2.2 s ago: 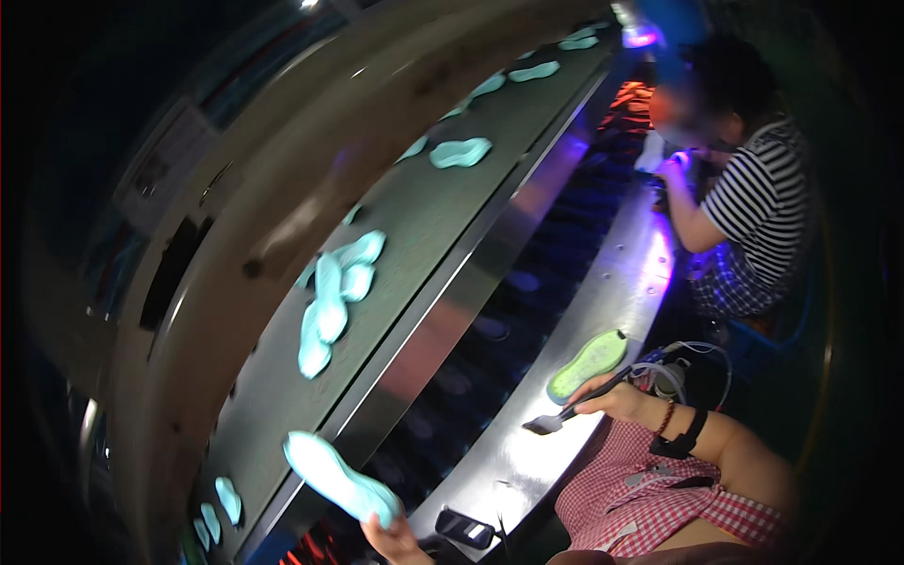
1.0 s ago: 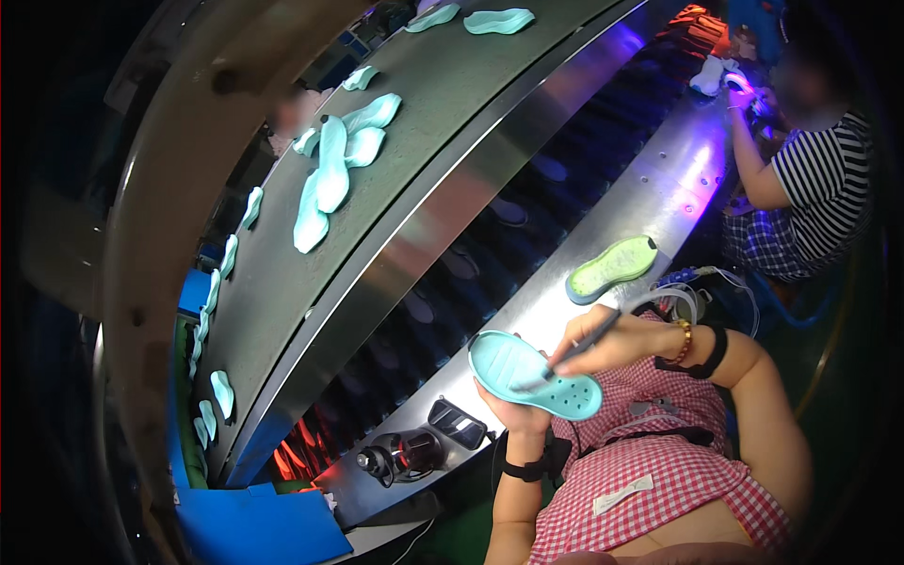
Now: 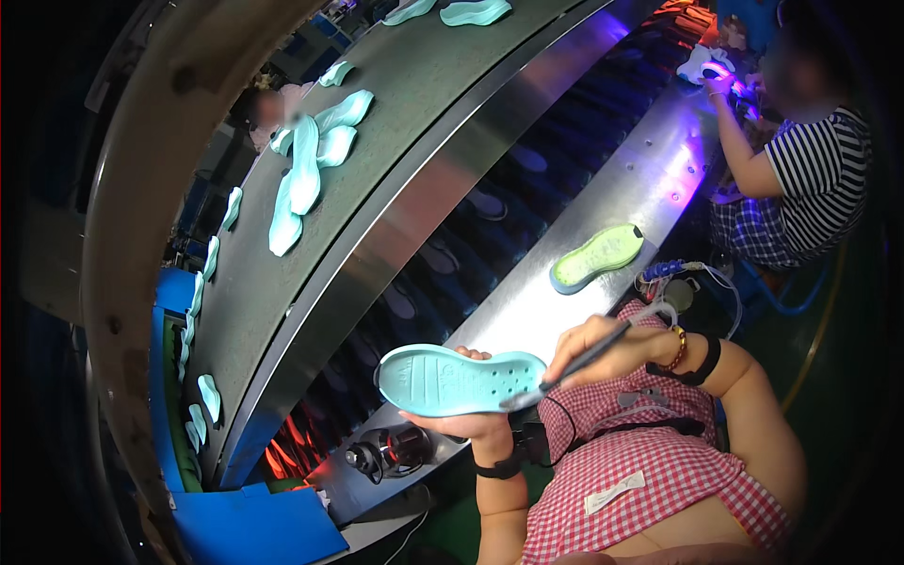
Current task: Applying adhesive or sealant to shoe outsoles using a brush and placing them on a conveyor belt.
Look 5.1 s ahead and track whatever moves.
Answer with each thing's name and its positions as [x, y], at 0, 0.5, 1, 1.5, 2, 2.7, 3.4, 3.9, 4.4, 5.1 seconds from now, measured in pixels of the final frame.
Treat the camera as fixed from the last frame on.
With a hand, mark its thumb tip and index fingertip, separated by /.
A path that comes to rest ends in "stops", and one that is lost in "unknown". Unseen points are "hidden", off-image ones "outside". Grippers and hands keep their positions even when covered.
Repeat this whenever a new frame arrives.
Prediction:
black-handled glue brush: [572, 366] [583, 370] [618, 376] [617, 360] [567, 358] [594, 379] [594, 380] [619, 408] [633, 364] [618, 268]
light blue shoe outsole: [462, 380] [489, 345] [569, 365] [543, 371] [521, 368] [474, 381] [477, 350] [483, 336] [580, 355] [564, 337]
left hand: [402, 411]/[433, 350] [464, 388]/[491, 343] [532, 372]/[557, 355] [487, 402]/[520, 377] [458, 378]/[496, 332] [414, 409]/[447, 343] [460, 392]/[472, 345] [456, 370]/[485, 328] [543, 361]/[563, 351] [532, 358]/[560, 341]
right hand: [567, 386]/[550, 378] [572, 387]/[557, 380] [615, 397]/[594, 400] [621, 377]/[602, 371] [565, 375]/[555, 364] [589, 400]/[571, 391] [582, 394]/[565, 388] [614, 422]/[593, 420] [641, 375]/[618, 383] [607, 282]/[595, 277]

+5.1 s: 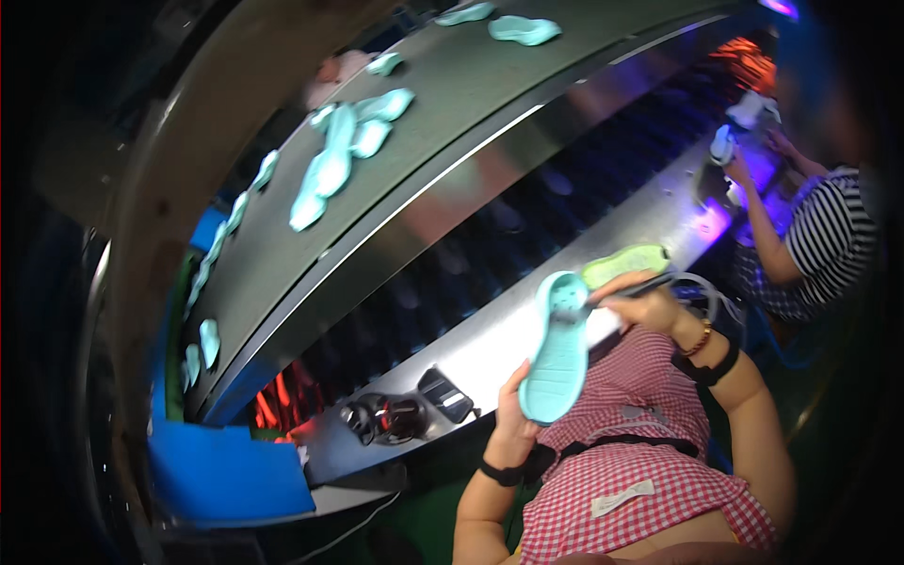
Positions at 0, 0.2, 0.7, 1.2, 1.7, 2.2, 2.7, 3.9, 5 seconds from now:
black-handled glue brush: [619, 294] [597, 338] [626, 305] [638, 298] [652, 291] [669, 288] [663, 297] [594, 294] [620, 342]
light blue shoe outsole: [557, 347] [537, 338] [232, 294] stops
light blue shoe outsole: [308, 198] [308, 198] [308, 198] [308, 198] [308, 198] [308, 198] [311, 188] [586, 341] [550, 337]
light blue shoe outsole: [336, 150] [336, 150] [336, 150] [335, 164] [343, 164] [409, 94] [441, 88] stops
light blue shoe outsole: [370, 137] [370, 137] [370, 137] [370, 137] [370, 137] [441, 76] [475, 68] stops
light blue shoe outsole: [384, 106] [384, 106] [384, 106] [384, 106] [384, 106] [473, 52] [507, 48] stops
left hand: [521, 361]/[552, 351] [502, 362]/[526, 345] [236, 307]/[256, 290] [354, 182]/[333, 171] [358, 168]/[346, 157] [415, 124]/[413, 109] [317, 229]/[297, 224] [526, 332]/[568, 306] [474, 354]/[517, 310]
right hand: [605, 305]/[595, 298] [595, 347]/[583, 339] [632, 301]/[621, 298] [644, 295]/[635, 292] [654, 290]/[647, 285] [671, 287]/[666, 283] [667, 295]/[662, 292] [578, 309]/[574, 300] [609, 371]/[597, 361]

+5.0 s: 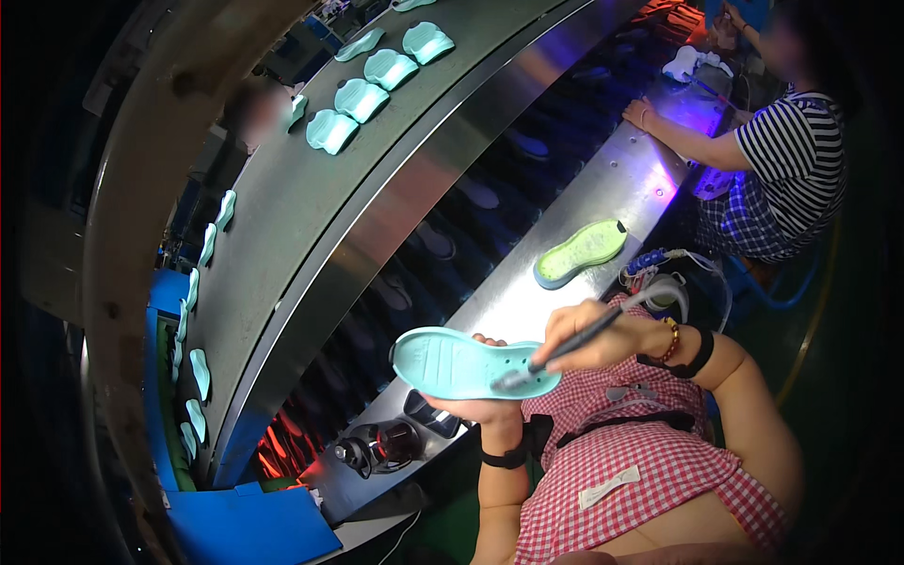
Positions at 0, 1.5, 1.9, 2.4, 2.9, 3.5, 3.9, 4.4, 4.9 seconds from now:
black-handled glue brush: [562, 349] [601, 336] [583, 336] [570, 330] [585, 364] [590, 353] [591, 309] [585, 321] [604, 337]
light blue shoe outsole: [475, 364] [532, 354] [483, 371] [492, 352] [479, 359] [478, 357] [474, 346] [480, 297] [490, 284]
left hand: [421, 387]/[452, 336] [481, 369]/[515, 357] [424, 369]/[472, 330] [428, 366]/[474, 316] [417, 387]/[446, 327] [412, 385]/[439, 322] [403, 378]/[434, 313] [462, 341]/[480, 296] [460, 323]/[490, 284]
right hand: [557, 382]/[541, 374] [598, 354]/[577, 354] [580, 358]/[561, 345] [564, 353]/[551, 346] [576, 399]/[556, 395] [583, 376]/[566, 372] [577, 340]/[561, 336] [572, 343]/[555, 335] [598, 361]/[582, 357]

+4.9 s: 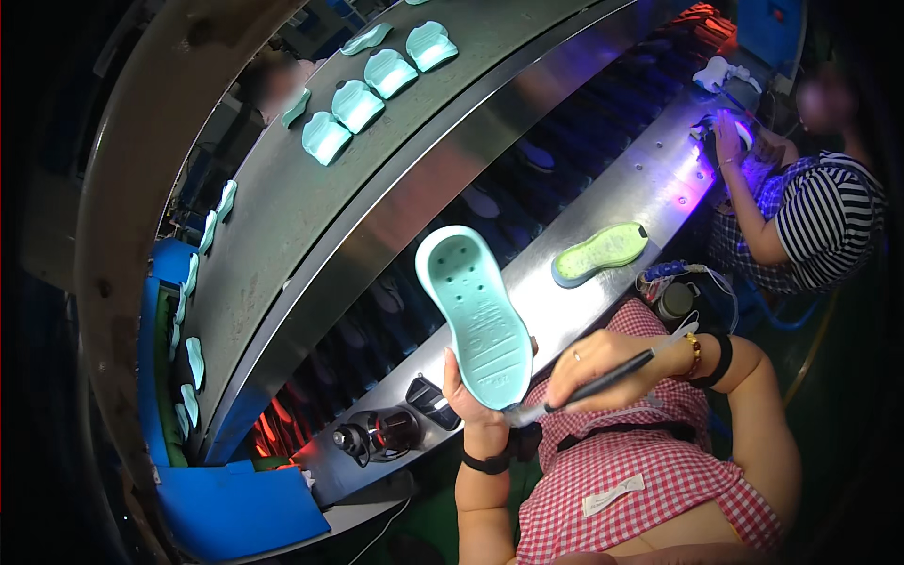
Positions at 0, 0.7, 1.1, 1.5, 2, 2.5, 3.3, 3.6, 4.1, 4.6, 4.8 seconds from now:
black-handled glue brush: [585, 388] [616, 350] [585, 327] [592, 341] [613, 302] [619, 304] [629, 291] [636, 288] [622, 283] [627, 284] [599, 310]
light blue shoe outsole: [475, 318] [548, 353] [540, 338] [492, 346] [214, 335] stops
light blue shoe outsole: [326, 137] [326, 137] [326, 137] [326, 137] [326, 137] [326, 137] [326, 137] [326, 137] [312, 201] [382, 372] [508, 363]
left hand: [442, 352]/[475, 314] [507, 359]/[532, 350] [504, 354]/[536, 340] [457, 380]/[488, 353] [209, 382]/[230, 351] [470, 396]/[437, 394] [366, 367]/[349, 349] [324, 193]/[299, 183] [310, 209]/[302, 210] [493, 315]/[504, 306] [464, 377]/[496, 346]
right hand: [575, 412]/[559, 406] [619, 362]/[593, 366] [581, 346]/[565, 341] [600, 348]/[578, 338] [622, 296]/[606, 292] [623, 299]/[610, 297] [636, 285]/[623, 283] [637, 292]/[624, 282] [616, 288]/[603, 278] [624, 293]/[611, 281] [594, 318]/[581, 308]

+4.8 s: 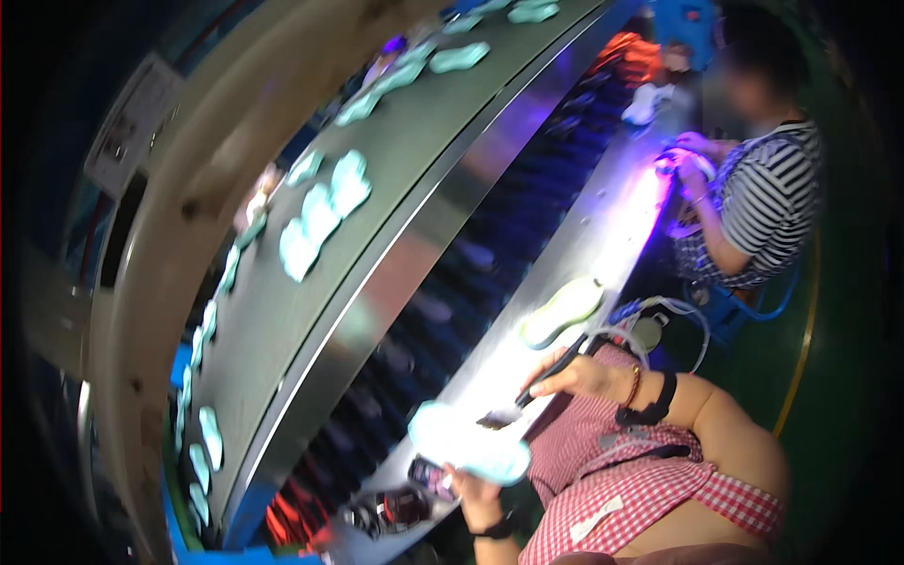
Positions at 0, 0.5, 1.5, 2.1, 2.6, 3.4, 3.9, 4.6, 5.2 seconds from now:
black-handled glue brush: [540, 383] [507, 399] [542, 405] [544, 402] [575, 427] [606, 419] [571, 446] [585, 424] [566, 407]
light blue shoe outsole: [469, 442] [520, 416] [471, 426] [454, 415] [519, 400] [525, 435] [497, 435] [478, 437] [467, 404]
left hand: [434, 459]/[461, 429] [465, 424]/[495, 390] [424, 454]/[449, 405] [428, 453]/[449, 405] [483, 424]/[510, 406] [458, 458]/[493, 432] [446, 452]/[482, 404] [422, 466]/[444, 411] [455, 439]/[463, 399]
right hand: [536, 391]/[522, 384] [503, 411]/[495, 402] [544, 433]/[527, 429] [539, 418]/[527, 414] [569, 443]/[551, 442] [601, 438]/[583, 436] [568, 452]/[559, 447] [581, 436]/[564, 434] [561, 425]/[547, 420]

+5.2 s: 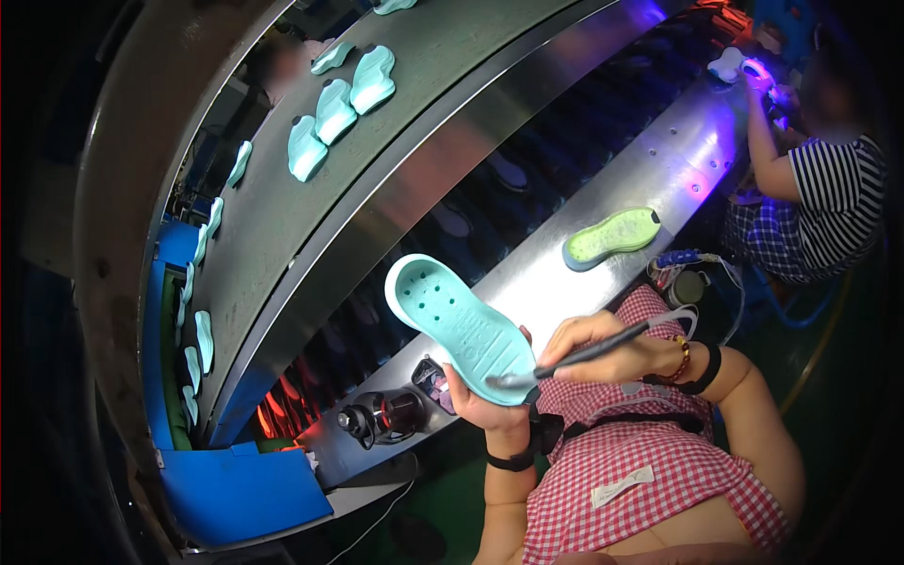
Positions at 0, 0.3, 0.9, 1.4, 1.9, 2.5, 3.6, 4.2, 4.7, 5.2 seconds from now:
black-handled glue brush: [573, 359] [582, 362] [622, 374] [641, 355] [596, 316] [633, 274] [645, 268] [634, 267] [578, 298] [619, 318]
light blue shoe outsole: [462, 329] [466, 325] [562, 337] [557, 351] [556, 322] [283, 315] [219, 304] stops
light blue shoe outsole: [305, 148] [305, 148] [305, 148] [305, 148] [305, 148] [305, 148] [306, 166] [509, 344] [577, 324] [574, 326]
left hand: [441, 368]/[459, 323] [439, 364]/[463, 320] [517, 342]/[548, 333] [518, 354]/[542, 348] [518, 344]/[547, 330] [266, 360]/[284, 315] [323, 195]/[304, 197] [468, 357]/[506, 316] [513, 327]/[551, 291] [503, 328]/[538, 281]
right hand: [562, 380]/[548, 369] [570, 381]/[553, 371] [617, 391]/[597, 393] [637, 367]/[613, 372] [594, 331]/[576, 325] [638, 276]/[622, 270] [648, 268]/[635, 261] [632, 276]/[618, 262] [573, 314]/[561, 302] [609, 345]/[593, 336]

